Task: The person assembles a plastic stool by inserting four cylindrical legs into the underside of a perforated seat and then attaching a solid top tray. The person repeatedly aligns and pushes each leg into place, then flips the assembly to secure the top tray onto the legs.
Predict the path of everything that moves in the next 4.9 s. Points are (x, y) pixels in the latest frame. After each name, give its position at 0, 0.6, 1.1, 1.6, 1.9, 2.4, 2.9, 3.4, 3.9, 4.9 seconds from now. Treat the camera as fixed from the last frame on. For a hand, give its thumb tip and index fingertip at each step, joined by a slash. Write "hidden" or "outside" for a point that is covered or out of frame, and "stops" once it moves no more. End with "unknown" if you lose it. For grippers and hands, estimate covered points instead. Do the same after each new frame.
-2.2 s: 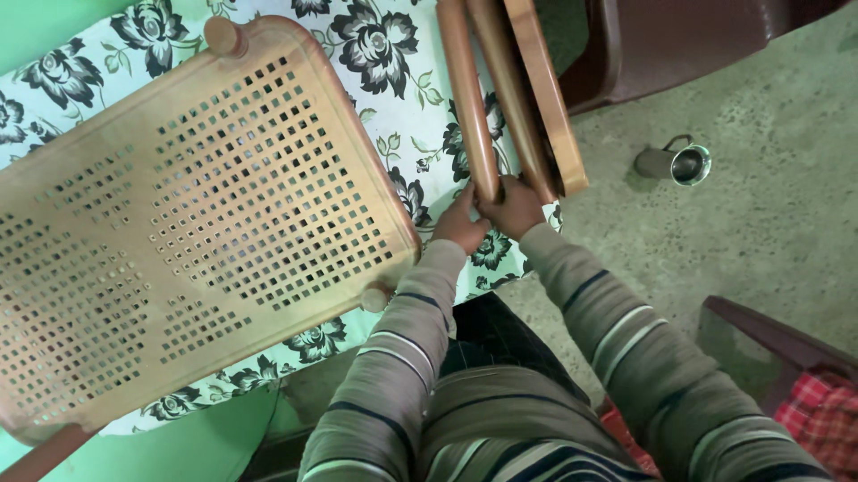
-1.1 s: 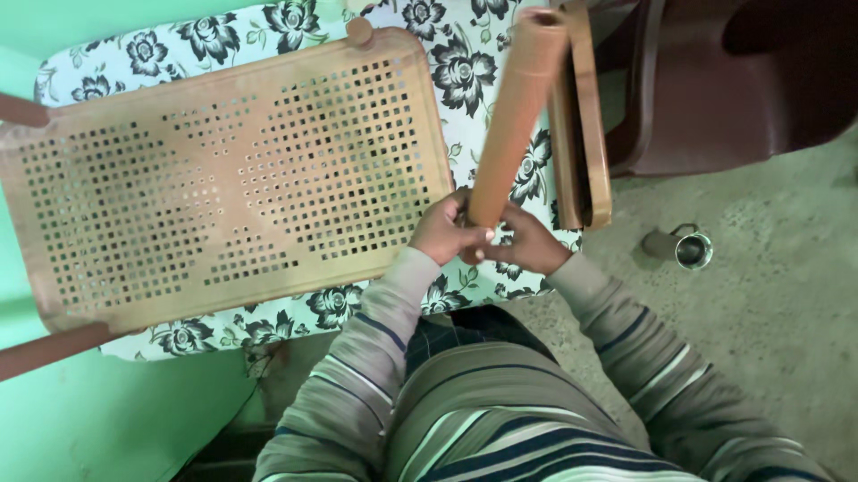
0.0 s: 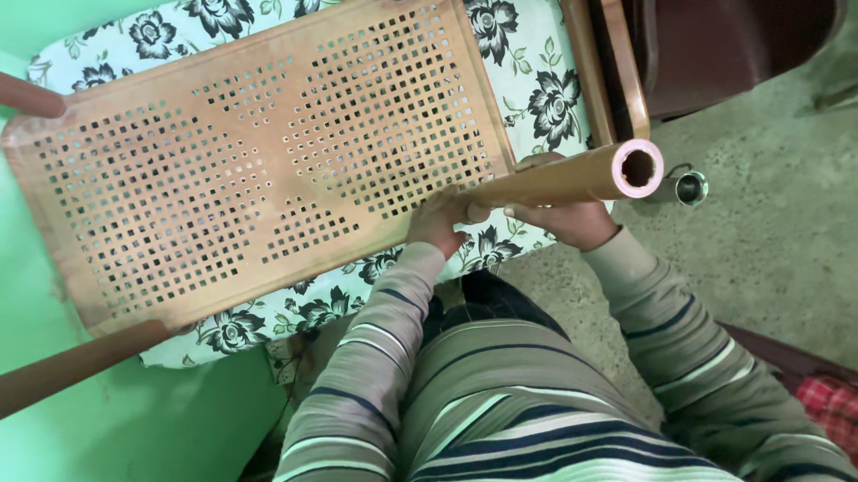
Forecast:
brown plastic tube leg: (563, 179) (549, 195) (536, 198) (522, 205) (518, 203) (524, 208) (526, 208) (527, 211) (555, 234) (555, 234)
left hand: (465, 236)/(465, 193) (432, 233)/(442, 198) (432, 234)/(444, 197) (432, 234)/(443, 197) (432, 234)/(443, 198) (432, 232)/(444, 197) (435, 232)/(445, 196) (433, 231)/(444, 195) (453, 234)/(450, 201) (608, 165)/(584, 156)
right hand: (509, 216)/(519, 173) (507, 222)/(511, 177) (500, 227)/(500, 188) (495, 230)/(495, 190) (490, 229)/(495, 186) (486, 227)/(494, 192) (489, 225)/(495, 191) (486, 228)/(495, 193) (537, 215)/(539, 189) (597, 172)/(623, 143)

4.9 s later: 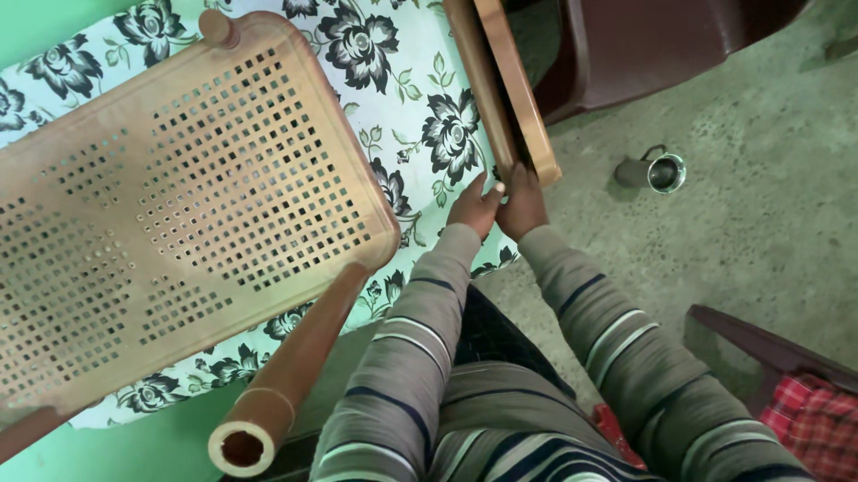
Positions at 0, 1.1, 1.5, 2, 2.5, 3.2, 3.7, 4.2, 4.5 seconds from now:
brown plastic tube leg: (483, 87) (461, 88) (466, 13) (366, 115) (272, 135) (205, 28) outside outside outside
left hand: (501, 187)/(484, 174) (502, 188)/(477, 177) (518, 162)/(440, 112) (411, 200)/(403, 99) (280, 172)/(229, 79) (223, 73)/outside (241, 120)/(212, 75) (242, 146)/(231, 105) (239, 149)/(233, 106)
right hand: (493, 193)/(517, 160) (488, 192)/(474, 191) (503, 242)/(485, 212) (532, 239)/(458, 224) (310, 189)/(309, 167) (128, 74)/outside outside outside outside

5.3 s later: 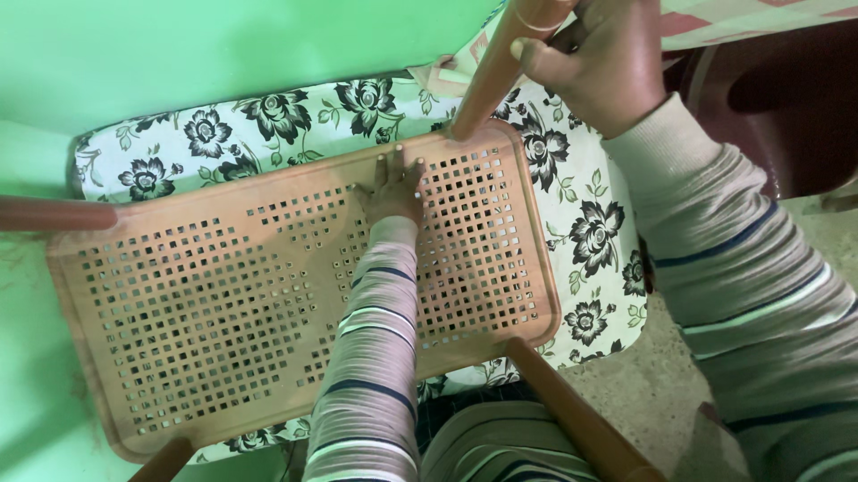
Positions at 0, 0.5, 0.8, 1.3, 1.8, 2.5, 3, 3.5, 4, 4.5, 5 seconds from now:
brown plastic tube leg: (501, 64) (516, 76) (512, 84) (507, 81) (500, 86) (502, 76) (506, 77) (526, 72) stops
solid brown plastic top tray: (667, 149) (667, 149) (667, 149) (667, 149) (667, 149) (667, 149) (667, 149) (667, 149) (667, 149) (667, 149) (674, 177)
left hand: (417, 193)/(421, 162) (418, 196)/(421, 163) (418, 193)/(420, 164) (414, 192)/(418, 160) (416, 189)/(420, 160) (415, 197)/(419, 160) (409, 194)/(419, 161) (414, 196)/(416, 164) (543, 256)/(559, 217) (668, 266)/(671, 233) (679, 279)/(653, 254)
right hand: (523, 48)/(529, 24) (515, 84)/(539, 51) (502, 92)/(530, 62) (501, 100)/(528, 52) (491, 114)/(516, 56) (499, 105)/(513, 63) (484, 120)/(502, 59) (495, 191)/(523, 146) (553, 267)/(573, 239) (610, 272)/(629, 247) (641, 275)/(674, 251)

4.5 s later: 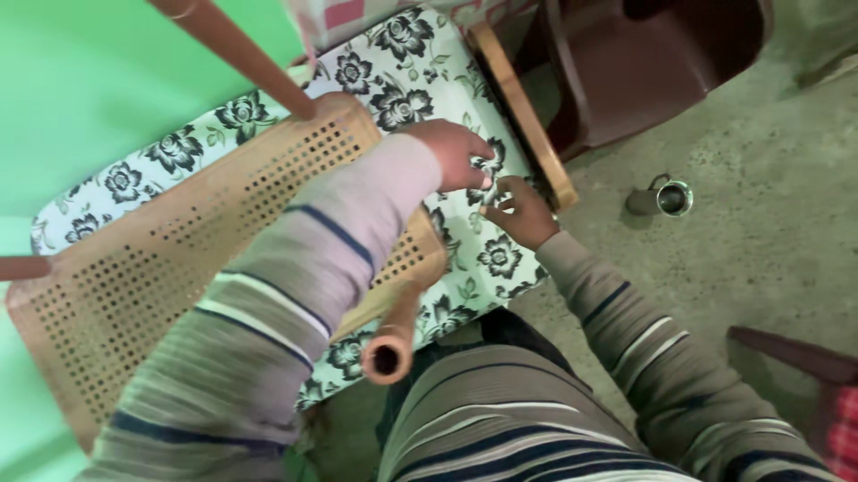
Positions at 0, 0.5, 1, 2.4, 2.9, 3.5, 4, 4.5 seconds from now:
solid brown plastic top tray: (523, 114) (521, 108) (517, 108) (535, 125) (508, 155) (468, 149) (423, 166) (352, 176)
left hand: (485, 186)/(490, 156) (547, 197)/(524, 184) (553, 185)/(531, 172) (571, 186)/(551, 178) (552, 226)/(522, 217) (568, 279)/(547, 260) (487, 344)/(470, 322) (290, 385)/(264, 347)
right hand: (483, 213)/(498, 185) (539, 208)/(563, 175) (552, 197)/(566, 189) (627, 226)/(607, 212) (578, 220)/(548, 210) (558, 217)/(531, 212) (546, 229)/(525, 232) (495, 231)/(489, 230)

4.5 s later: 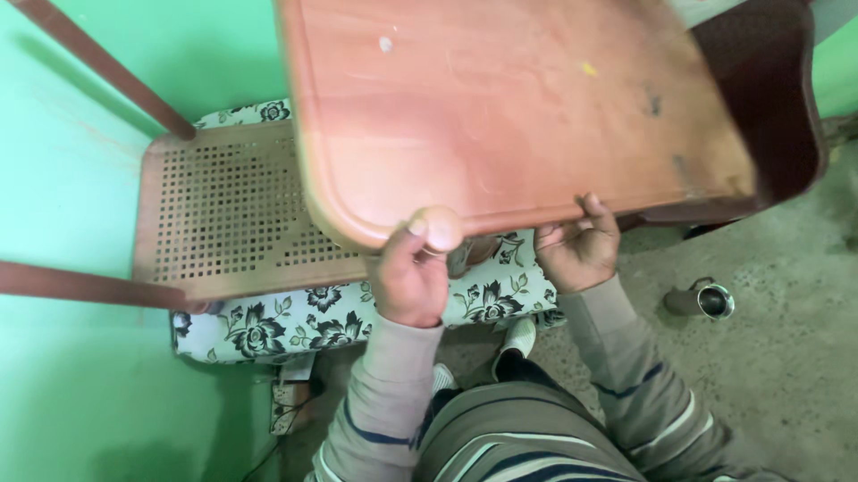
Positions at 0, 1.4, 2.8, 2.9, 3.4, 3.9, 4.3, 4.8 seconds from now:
solid brown plastic top tray: (509, 100) (271, 102) (245, 73) (231, 71) (257, 61) (266, 62) (274, 74) (276, 79)
left hand: (414, 231)/(402, 199) (232, 209)/(229, 215) (136, 204)/(149, 165) (116, 201)/(128, 158) (214, 185)/(211, 199) (229, 181)/(223, 199) (218, 195)/(219, 203) (224, 194)/(229, 195)
right hand: (591, 199)/(586, 197) (374, 184)/(347, 191) (307, 183)/(314, 195) (294, 179)/(304, 192) (300, 165)/(300, 172) (296, 167)/(293, 172) (283, 184)/(264, 187) (278, 189)/(255, 182)

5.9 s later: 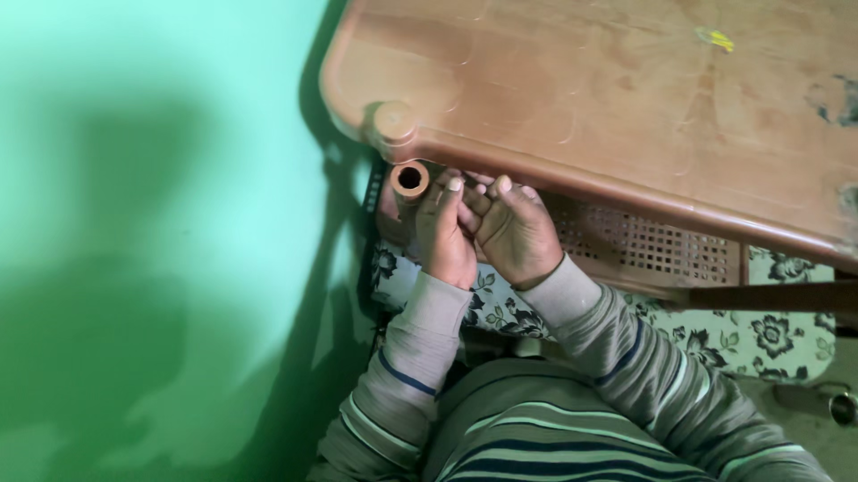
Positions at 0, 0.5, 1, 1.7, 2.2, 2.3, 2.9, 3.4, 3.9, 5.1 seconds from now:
solid brown plastic top tray: (657, 87) (613, 95) (589, 104) (562, 110) (566, 115) (567, 116) (576, 117) (582, 116) (590, 119) (591, 124)
left hand: (457, 184)/(467, 177) (395, 193)/(372, 188) (411, 203)/(384, 151) (410, 208)/(385, 160) (407, 199)/(398, 161) (408, 198)/(398, 162) (424, 197)/(420, 173) (429, 198)/(425, 176) (444, 204)/(440, 191) (410, 166)/(421, 156)
right hand: (508, 175)/(492, 185) (464, 167)/(449, 159) (439, 178)/(425, 174) (449, 174)/(432, 174) (449, 179)/(436, 180) (450, 178)/(435, 178) (452, 179)/(442, 172) (456, 181)/(447, 174) (457, 190)/(446, 180) (466, 181)/(455, 182)

